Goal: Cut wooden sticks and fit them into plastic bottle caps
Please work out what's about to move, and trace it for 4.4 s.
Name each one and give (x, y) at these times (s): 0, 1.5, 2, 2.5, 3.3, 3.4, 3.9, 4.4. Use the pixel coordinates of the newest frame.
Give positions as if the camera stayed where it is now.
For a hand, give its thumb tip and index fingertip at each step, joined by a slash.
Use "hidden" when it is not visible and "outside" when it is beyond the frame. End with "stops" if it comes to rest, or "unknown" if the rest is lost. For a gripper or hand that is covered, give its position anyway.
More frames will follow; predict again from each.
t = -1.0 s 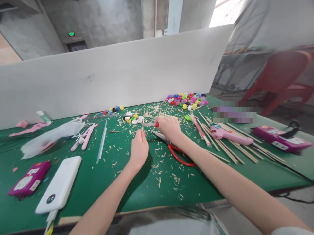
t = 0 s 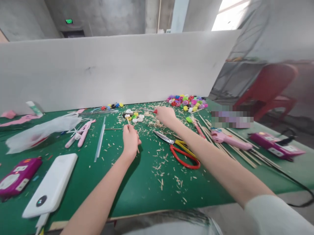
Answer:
red utility knife: (156, 112) (161, 109) (157, 121) (163, 108) (163, 116) (159, 108) (169, 125) (169, 125)
thin wooden stick: (130, 127) hidden (145, 129) (141, 127) (154, 132) (156, 133) (147, 128) (144, 127)
right hand: (159, 113)/(157, 114) (160, 109)/(160, 111) (154, 116)/(156, 120) (165, 111)/(165, 112) (158, 114)/(156, 115) (161, 108)/(160, 110) (161, 120)/(167, 116) (179, 152)/(186, 151)

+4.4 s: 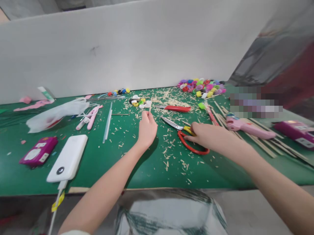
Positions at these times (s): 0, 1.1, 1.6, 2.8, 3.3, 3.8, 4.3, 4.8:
red and yellow scissors: (183, 131) (193, 123) (191, 121) hidden (198, 129) (193, 127) (189, 126) (187, 123)
thin wooden stick: (150, 110) (153, 109) (158, 116) (165, 122) (168, 126) (165, 118) (165, 123) (165, 120)
left hand: (150, 114)/(153, 117) (152, 113)/(154, 114) (159, 118)/(160, 119) (165, 124)/(165, 129) (170, 127)/(169, 132) (167, 119)/(166, 124) (162, 128)/(164, 131) (165, 121)/(163, 129)
right hand: (185, 136)/(193, 135) (177, 131)/(192, 134) (175, 126)/(184, 135) unknown

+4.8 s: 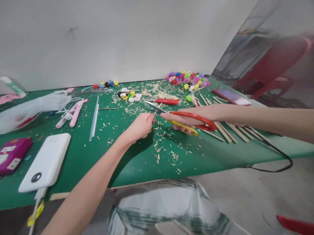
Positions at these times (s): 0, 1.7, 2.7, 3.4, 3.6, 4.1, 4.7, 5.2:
red and yellow scissors: (177, 116) (171, 112) (160, 119) stops
thin wooden stick: (154, 114) (126, 121) (123, 123) stops
white bottle cap: hidden hidden (141, 93) (151, 117) (150, 121) (149, 124) (148, 124) (148, 126)
left hand: (154, 114)/(153, 123) (132, 109)/(129, 110) (143, 95)/(143, 92) (151, 121)/(153, 114) (150, 125)/(150, 120) (151, 124)/(146, 122) (150, 124)/(145, 119) (123, 103)/(124, 107)
right hand: (159, 118)/(179, 129) (161, 113)/(178, 117) (175, 100)/(178, 110) (183, 98)/(184, 106) (192, 92)/(189, 99) (217, 91)/(213, 98) outside/(302, 81) (241, 100)/(235, 103)

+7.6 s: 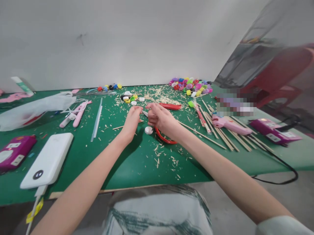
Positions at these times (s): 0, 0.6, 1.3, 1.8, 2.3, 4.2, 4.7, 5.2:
white bottle cap: (149, 130) (149, 130) (149, 130) (149, 130) (149, 130) hidden hidden (159, 118)
thin dark metal rod: (145, 113) (143, 113) (148, 127) hidden hidden hidden hidden hidden
right hand: (150, 102)/(147, 110) (151, 105)/(157, 115) (151, 106)/(157, 116) unknown

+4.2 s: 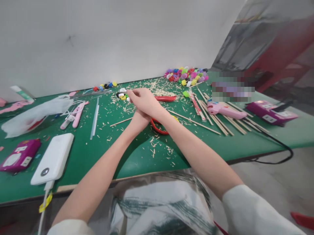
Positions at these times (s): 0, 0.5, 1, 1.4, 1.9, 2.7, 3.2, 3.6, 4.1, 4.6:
white bottle cap: hidden hidden (150, 112) hidden hidden (116, 102) stops
thin dark metal rod: hidden hidden hidden hidden (163, 89) (160, 92) (157, 94) (157, 95) (145, 108) (140, 121)
translucent bottle cap: hidden hidden hidden hidden hidden (128, 86) (127, 87) (125, 88) (141, 120) (141, 125)
right hand: (127, 88)/(135, 100) (130, 94)/(129, 101) (156, 64)/(153, 83) (186, 45)/(174, 67) (188, 51)/(176, 71) (181, 54)/(169, 74) (175, 56)/(167, 77) (171, 56)/(165, 78) (148, 75)/(151, 91) (136, 98)/(141, 108)

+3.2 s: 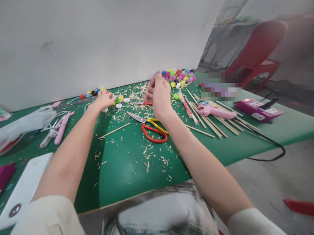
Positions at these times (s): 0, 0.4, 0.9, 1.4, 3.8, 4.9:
thin dark metal rod: (146, 102) (145, 103) (134, 119) (130, 133) hidden hidden
translucent bottle cap: (115, 94) (114, 95) (132, 130) (132, 135) stops
right hand: (159, 62)/(154, 84) (155, 63)/(152, 85) (134, 84)/(138, 100) (124, 108)/(130, 119) (103, 118)/(111, 119) (106, 118)/(109, 115)

